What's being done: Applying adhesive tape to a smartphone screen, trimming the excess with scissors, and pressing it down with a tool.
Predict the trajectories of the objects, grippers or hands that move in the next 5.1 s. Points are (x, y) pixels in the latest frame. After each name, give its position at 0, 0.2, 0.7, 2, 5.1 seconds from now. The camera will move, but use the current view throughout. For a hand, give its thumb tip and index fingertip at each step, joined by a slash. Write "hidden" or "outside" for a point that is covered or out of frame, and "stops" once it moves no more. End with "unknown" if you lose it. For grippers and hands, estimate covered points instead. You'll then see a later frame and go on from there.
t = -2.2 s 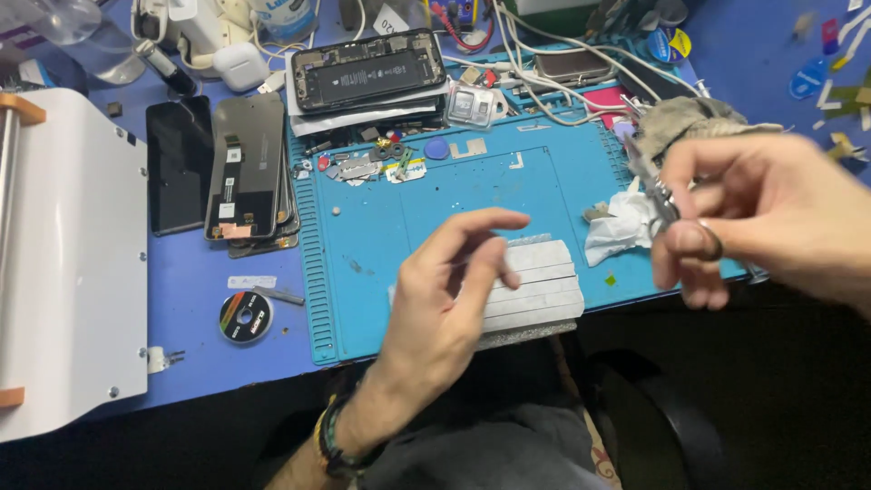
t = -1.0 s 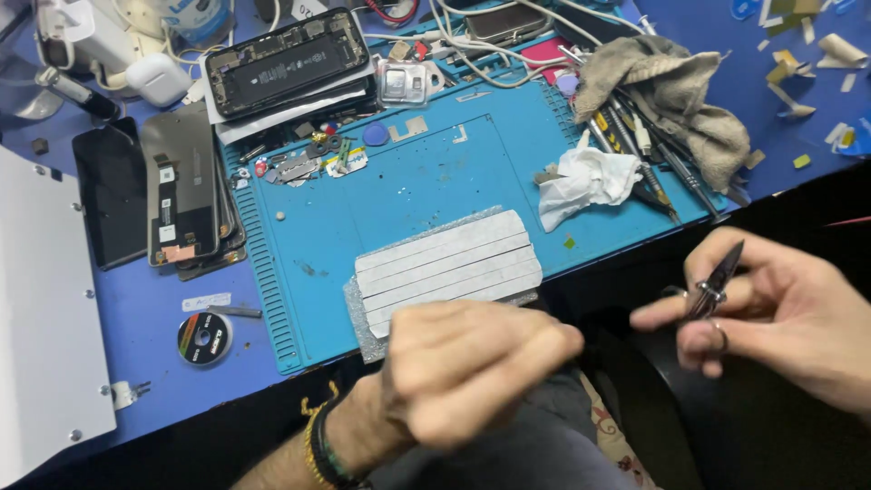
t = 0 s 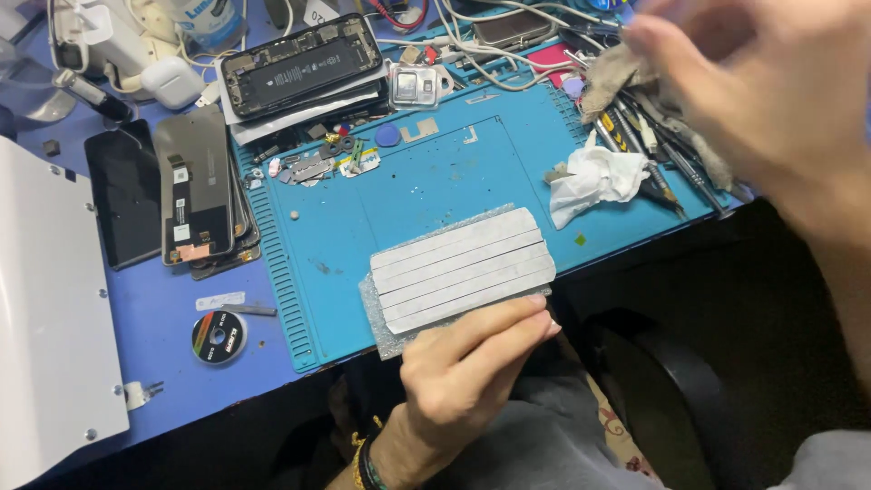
left hand: (547, 337)/(547, 321) (599, 362)/(609, 338) (640, 396)/(652, 375) (547, 371)/(570, 355) (379, 364)/(379, 335)

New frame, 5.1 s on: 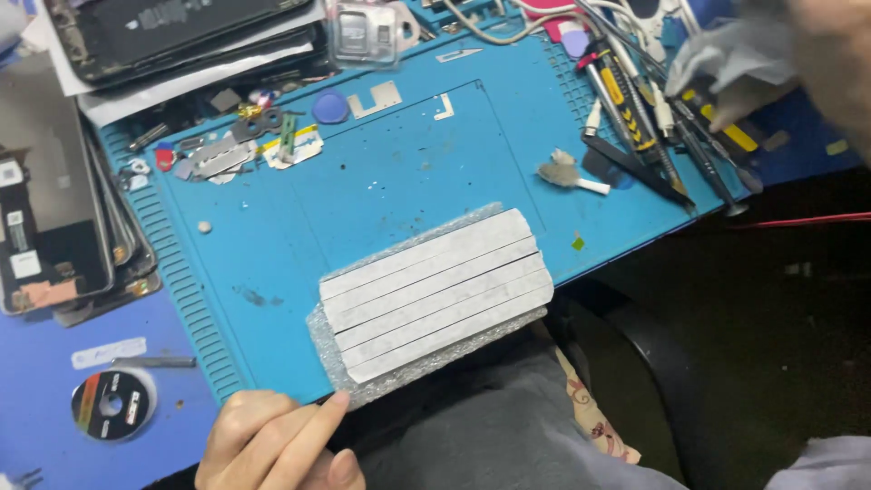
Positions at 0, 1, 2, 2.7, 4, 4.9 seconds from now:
thin rounded metal pry tool: hidden hidden hidden (561, 236) (451, 263) (359, 312)
left hand: (344, 444)/(341, 393) (320, 422)/(341, 408) (392, 400)/(354, 325) (438, 363)/(371, 280) (362, 359)/(374, 349) (350, 376)/(374, 350)

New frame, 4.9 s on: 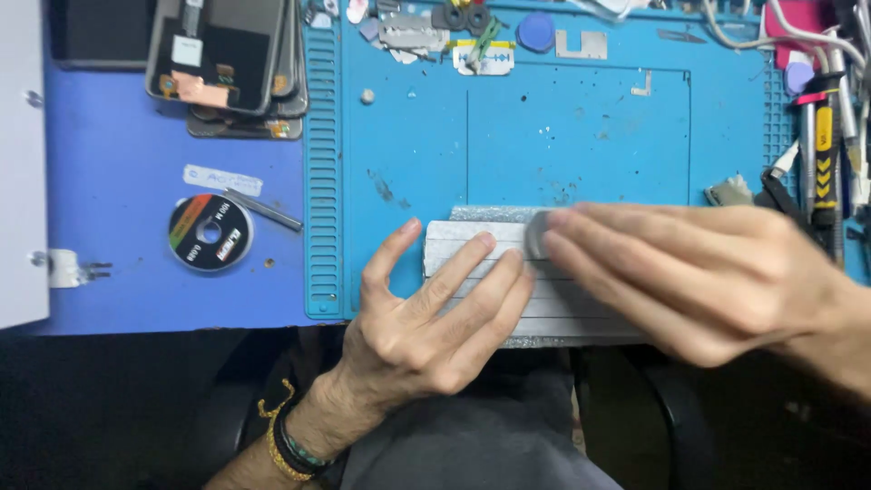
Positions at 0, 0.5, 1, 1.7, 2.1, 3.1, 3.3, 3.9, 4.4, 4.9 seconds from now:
thin rounded metal pry tool: (539, 234) (563, 239) (614, 244) (537, 239) (659, 212) (567, 245) (487, 241) (437, 237) (420, 239) (447, 249)
left hand: (510, 294)/(527, 280) (507, 323)/(530, 296) (506, 309)/(524, 297) (515, 301)/(531, 282) (499, 301)/(518, 286) (481, 292)/(490, 283) (466, 296)/(489, 282) (459, 329)/(477, 317) (466, 320)/(470, 327) (462, 316)/(477, 322)
right hand: (610, 290)/(568, 243) (632, 309)/(578, 259) (670, 309)/(624, 250) (599, 296)/(557, 243) (746, 284)/(663, 224) (623, 311)/(571, 250) (552, 296)/(504, 250) (496, 289)/(462, 243) (460, 292)/(434, 247) (448, 294)/(421, 251)

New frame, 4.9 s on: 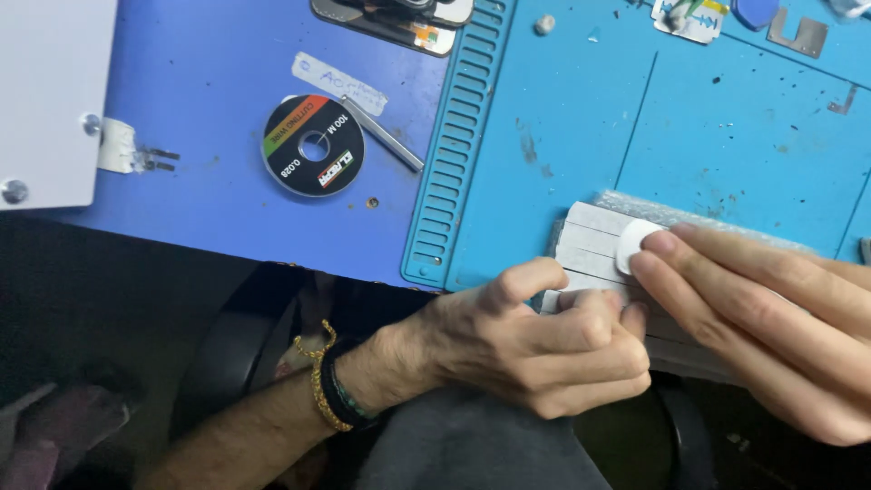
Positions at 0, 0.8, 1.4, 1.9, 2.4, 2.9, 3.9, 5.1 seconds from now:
thin rounded metal pry tool: (634, 246) (639, 254) (617, 249) (745, 276) (778, 289) (870, 297) (727, 272) (676, 292)
left hand: (631, 331)/(619, 335) (636, 344)/(608, 363) (627, 348)/(603, 366) (614, 305)/(597, 365) (622, 308)/(599, 360) (626, 321)/(605, 358) (627, 325)/(613, 349) (625, 335)/(607, 358)
right hand: (620, 300)/(591, 239) (607, 300)/(577, 251) (638, 310)/(599, 256) (821, 371)/(764, 292) outside/(834, 303) outside/(870, 309) (790, 345)/(749, 288) (675, 351)/(645, 294)

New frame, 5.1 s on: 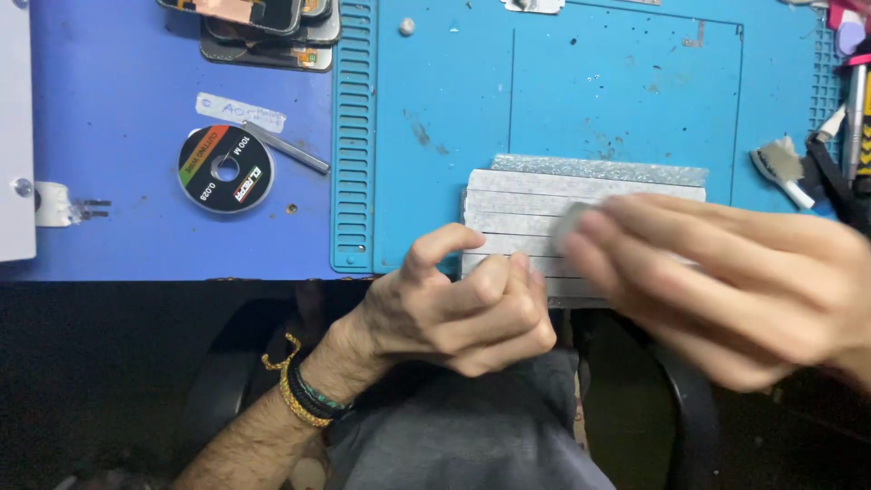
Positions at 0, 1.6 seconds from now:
thin rounded metal pry tool: (569, 229) (670, 222)
left hand: (528, 274)/(526, 302) (524, 258)/(536, 276)
right hand: (578, 280)/(547, 237) (831, 270)/(785, 230)

